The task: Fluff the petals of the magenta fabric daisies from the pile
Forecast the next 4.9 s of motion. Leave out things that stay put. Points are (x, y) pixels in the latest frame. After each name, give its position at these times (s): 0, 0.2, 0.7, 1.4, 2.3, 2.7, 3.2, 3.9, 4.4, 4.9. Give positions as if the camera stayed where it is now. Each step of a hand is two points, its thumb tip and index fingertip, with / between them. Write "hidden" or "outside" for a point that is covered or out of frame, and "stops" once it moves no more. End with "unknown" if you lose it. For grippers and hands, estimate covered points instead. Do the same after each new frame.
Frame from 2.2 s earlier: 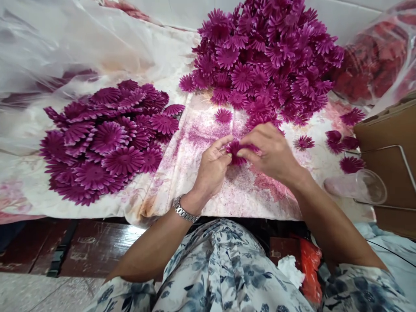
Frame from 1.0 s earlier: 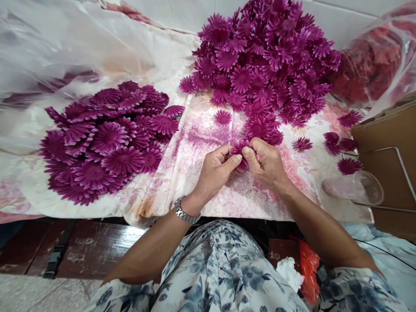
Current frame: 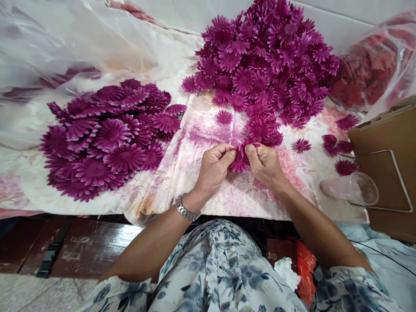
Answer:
stack of magenta fabric daisies: (240, 158) (240, 157) (241, 161) (238, 157) (246, 158) (236, 152) (240, 150) (236, 139) (265, 159) (259, 164)
left hand: (240, 152)/(237, 157) (239, 150)/(234, 158) (243, 157)/(243, 154) (242, 148)/(233, 167) (243, 155)/(238, 158) (233, 148)/(227, 157) (240, 152)/(233, 157) (235, 134)/(231, 140) (261, 153)/(260, 156) (258, 167)/(257, 162)
right hand: (248, 145)/(256, 162) (256, 138)/(255, 147) (264, 129)/(262, 117) (238, 156)/(241, 153) (255, 138)/(256, 151) (254, 144)/(258, 165) (241, 156)/(249, 167) (263, 147)/(279, 164) (263, 163)/(261, 172) (261, 160)/(263, 168)

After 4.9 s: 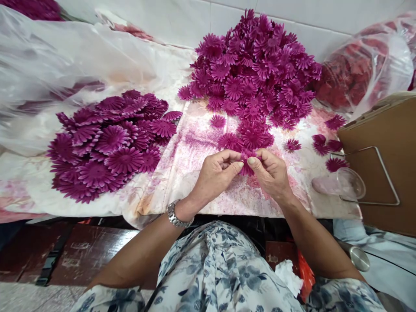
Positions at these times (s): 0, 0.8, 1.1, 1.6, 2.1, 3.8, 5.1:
stack of magenta fabric daisies: (247, 162) (248, 153) (225, 123) hidden hidden hidden hidden
thick stack of magenta fabric daisies: (163, 128) (163, 128) (163, 128) (163, 128) (174, 113) hidden hidden
left hand: (245, 165)/(245, 161) (240, 159)/(240, 167) (228, 128)/(227, 138) (203, 160)/(203, 174) (165, 156)/(169, 148) (227, 138)/(243, 129) (241, 141)/(266, 132)
right hand: (249, 158)/(252, 166) (250, 141)/(266, 161) (274, 108)/(284, 139) (197, 127)/(199, 121) (184, 110)/(183, 119) (239, 116)/(236, 88) (241, 140)/(233, 117)

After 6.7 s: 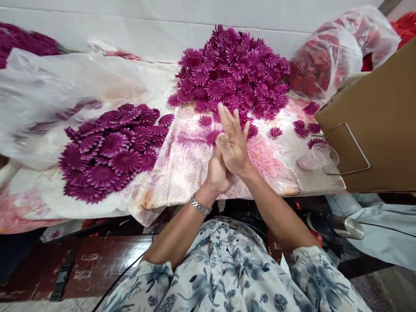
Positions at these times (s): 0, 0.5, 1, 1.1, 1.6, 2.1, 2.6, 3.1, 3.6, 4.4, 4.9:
thick stack of magenta fabric daisies: hidden hidden hidden (224, 154) (223, 143) (224, 145) (226, 162) (226, 166) (233, 167) (230, 160) (234, 162)
left hand: (220, 135)/(236, 126) (216, 137)/(235, 128) (227, 142)/(232, 146) (221, 140)/(227, 144) (213, 140)/(228, 142) (226, 155)/(225, 155) (233, 162)/(228, 154) (231, 161)/(224, 152) (238, 169)/(228, 152) (229, 158)/(224, 147) (231, 159)/(235, 152)
right hand: (215, 139)/(215, 107) (213, 138)/(216, 102) (223, 128)/(218, 103) (234, 126)/(221, 110) (228, 152)/(227, 139) (233, 152)/(232, 146) (231, 159)/(233, 159) (230, 165)/(230, 159) (239, 153)/(232, 157) (308, 161)/(315, 152) (320, 156)/(318, 154)

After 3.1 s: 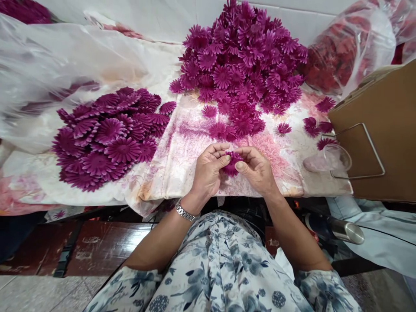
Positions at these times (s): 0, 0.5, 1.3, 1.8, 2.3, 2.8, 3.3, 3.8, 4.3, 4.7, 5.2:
thick stack of magenta fabric daisies: (231, 163) (239, 165) (236, 156) (239, 158) (229, 154) (229, 154) (234, 157) (233, 167) (230, 166) (218, 151) (215, 138)
left hand: (236, 157)/(229, 147) (243, 167)/(234, 147) (234, 153)/(229, 142) (236, 155)/(240, 147) (191, 113)/(227, 117) (203, 116)/(229, 108) (206, 140)/(215, 139) (223, 147)/(227, 145) (234, 151)/(241, 151) (216, 141)/(226, 136) (219, 140)/(222, 122)
right hand: (235, 162)/(235, 155) (246, 149)/(237, 153) (318, 163)/(328, 154) (335, 159)/(332, 156) (229, 164)/(219, 156) (186, 144)/(184, 102) (232, 159)/(233, 150) (233, 159)/(234, 159) (239, 150)/(237, 157) (222, 155)/(223, 151) (226, 135)/(222, 138)

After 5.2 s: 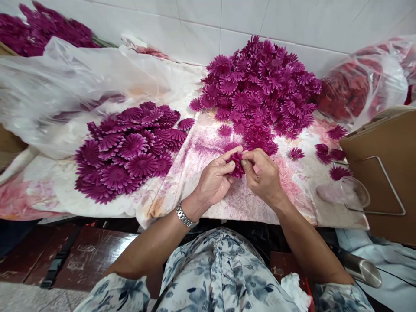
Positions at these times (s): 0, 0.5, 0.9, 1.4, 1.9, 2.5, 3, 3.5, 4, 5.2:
thick stack of magenta fabric daisies: (237, 165) (230, 157) (225, 153) (227, 155) (225, 153) (224, 153) (225, 153) (223, 152) (225, 153) (225, 156)
left hand: (238, 165)/(243, 148) (234, 153)/(239, 140) (225, 150)/(229, 138) (228, 151)/(232, 139) (224, 149)/(227, 137) (224, 150)/(227, 136) (226, 151)/(229, 137) (223, 150)/(225, 135) (225, 154)/(229, 138) (226, 153)/(230, 137)
right hand: (245, 160)/(242, 163) (239, 153)/(236, 156) (255, 137)/(249, 136) (228, 152)/(228, 157) (234, 142)/(237, 140) (250, 125)/(250, 121) (231, 147)/(230, 152) (244, 129)/(247, 123) (245, 131)/(243, 137) (224, 152)/(226, 157)

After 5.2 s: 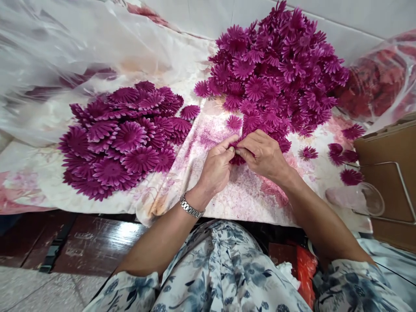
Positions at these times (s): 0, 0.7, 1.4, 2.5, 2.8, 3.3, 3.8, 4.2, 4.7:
thick stack of magenta fabric daisies: (238, 154) (238, 153) (236, 152) (236, 143) (235, 146) (236, 147) (238, 150) stops
left hand: (238, 150)/(243, 132) (239, 150)/(243, 134) (236, 149)/(241, 133) (236, 142)/(235, 142) (236, 143)/(232, 145) (236, 143)/(230, 147) (239, 145)/(238, 146) (237, 143)/(237, 149) (239, 146)/(240, 150)
right hand: (236, 149)/(236, 154) (237, 149)/(238, 154) (235, 148)/(237, 153) (277, 111)/(280, 108) (236, 144)/(238, 143) (278, 114)/(273, 119) (241, 142)/(242, 150) (235, 149)/(241, 147) (236, 150)/(243, 150)

